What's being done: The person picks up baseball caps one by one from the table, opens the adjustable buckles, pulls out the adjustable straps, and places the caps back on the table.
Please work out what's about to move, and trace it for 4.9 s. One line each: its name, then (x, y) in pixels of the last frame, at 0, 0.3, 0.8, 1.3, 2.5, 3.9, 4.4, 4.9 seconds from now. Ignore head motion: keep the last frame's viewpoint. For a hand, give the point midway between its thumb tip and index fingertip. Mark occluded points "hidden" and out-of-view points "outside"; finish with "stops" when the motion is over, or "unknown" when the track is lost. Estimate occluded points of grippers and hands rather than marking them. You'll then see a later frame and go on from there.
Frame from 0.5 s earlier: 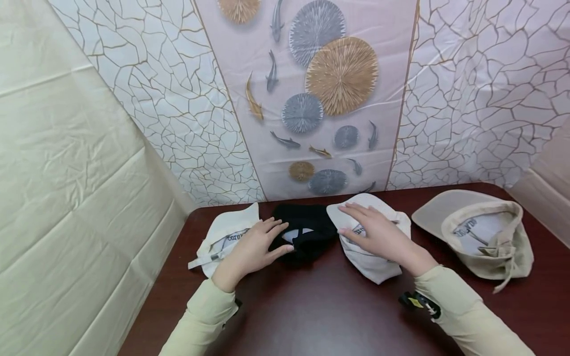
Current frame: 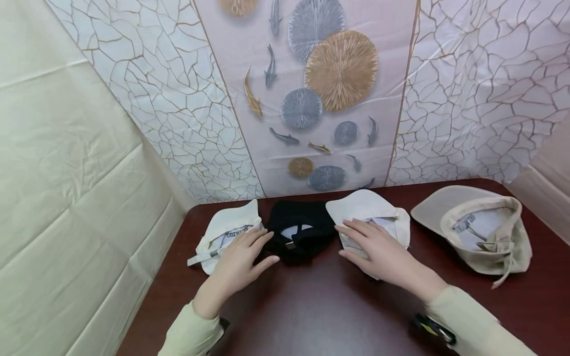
white COLORADO baseball cap: (371, 228) (371, 228) (371, 228) (371, 228) (381, 254) (391, 265) (390, 263) (385, 269)
left hand: (281, 245) (272, 281) (291, 284) (358, 250) (380, 283) (386, 254) stops
right hand: (344, 240) (386, 283) (410, 279) (426, 246) (405, 288) (443, 249) (403, 249) (393, 250)

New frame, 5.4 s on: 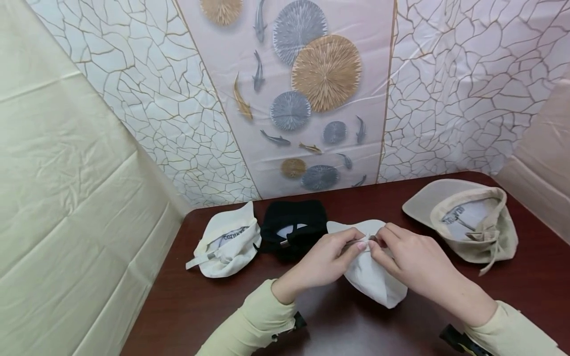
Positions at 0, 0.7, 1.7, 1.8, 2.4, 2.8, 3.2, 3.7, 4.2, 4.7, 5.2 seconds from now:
white COLORADO baseball cap: (371, 263) (366, 265) (365, 267) (365, 267) (367, 269) (367, 278) (369, 284) (365, 283) (361, 285) (360, 280) (362, 275)
left hand: (372, 245) (366, 251) (365, 256) (366, 256) (366, 253) (366, 265) (368, 277) (365, 276) (360, 278) (358, 281) (355, 279)
right hand: (381, 244) (376, 249) (384, 253) (383, 253) (381, 239) (384, 267) (383, 272) (382, 274) (383, 278) (390, 274) (397, 266)

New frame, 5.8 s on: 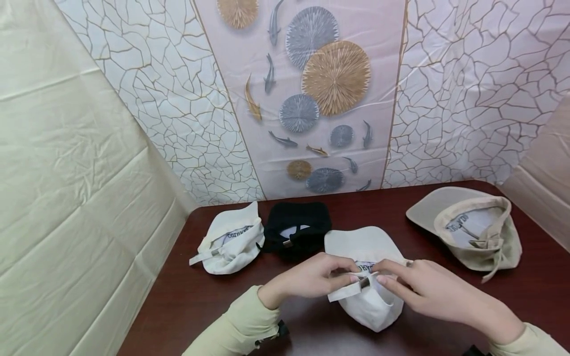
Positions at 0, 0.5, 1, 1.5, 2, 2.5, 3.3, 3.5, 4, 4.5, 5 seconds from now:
left hand: (363, 279) (369, 284) (368, 286) (359, 284) (365, 284) (366, 288) (355, 284) (356, 285) (354, 288) (354, 292) (348, 317)
right hand: (380, 277) (378, 286) (383, 286) (391, 278) (380, 289) (384, 292) (416, 278) (414, 279) (409, 288) (416, 274) (416, 296)

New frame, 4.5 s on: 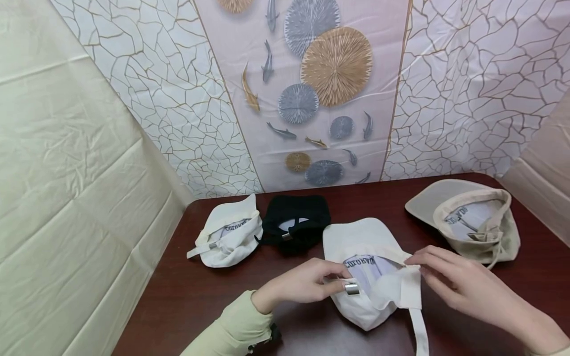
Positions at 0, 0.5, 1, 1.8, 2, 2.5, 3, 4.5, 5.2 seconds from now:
white COLORADO baseball cap: (367, 273) (365, 277) (365, 276) (381, 282) (389, 289) (402, 299) (398, 279) (391, 302) (388, 300)
left hand: (354, 286) (347, 311) (345, 311) (336, 261) (334, 255) (332, 267) (336, 252) (338, 273) (378, 247)
right hand: (417, 268) (415, 290) (414, 297) (441, 258) (450, 252) (468, 252) (447, 235) (415, 260) (416, 310)

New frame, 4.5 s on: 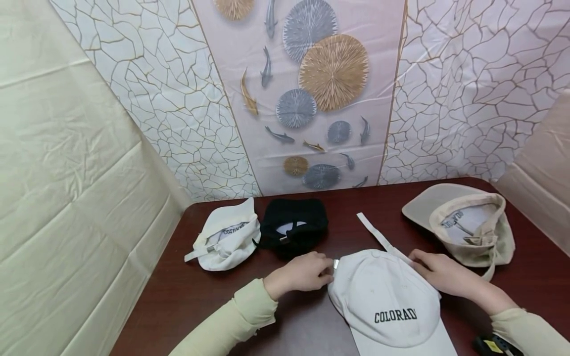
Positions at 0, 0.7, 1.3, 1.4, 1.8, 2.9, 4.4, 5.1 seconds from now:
white COLORADO baseball cap: (388, 305) (385, 303) (382, 307) (383, 307) (386, 307) (401, 304) (402, 299) (400, 296)
left hand: (335, 276) (375, 249) (374, 279) (374, 279) (372, 280) (378, 275) (361, 291) (382, 272)
right hand: (412, 263) (413, 312) (399, 338) (400, 337) (412, 334) (453, 318) (445, 285) (428, 303)

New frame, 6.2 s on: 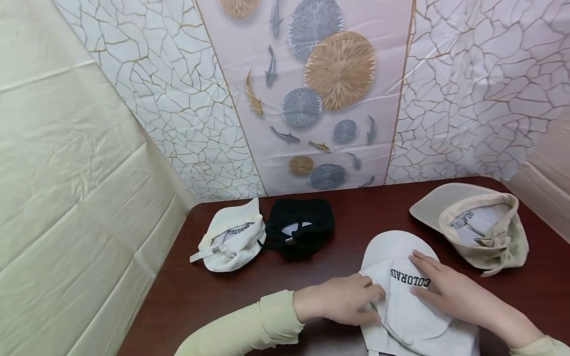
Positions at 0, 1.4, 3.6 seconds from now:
white COLORADO baseball cap: (409, 295) (381, 232) (379, 224)
left hand: (386, 305) (373, 226) (495, 246)
right hand: (414, 272) (394, 225) unknown

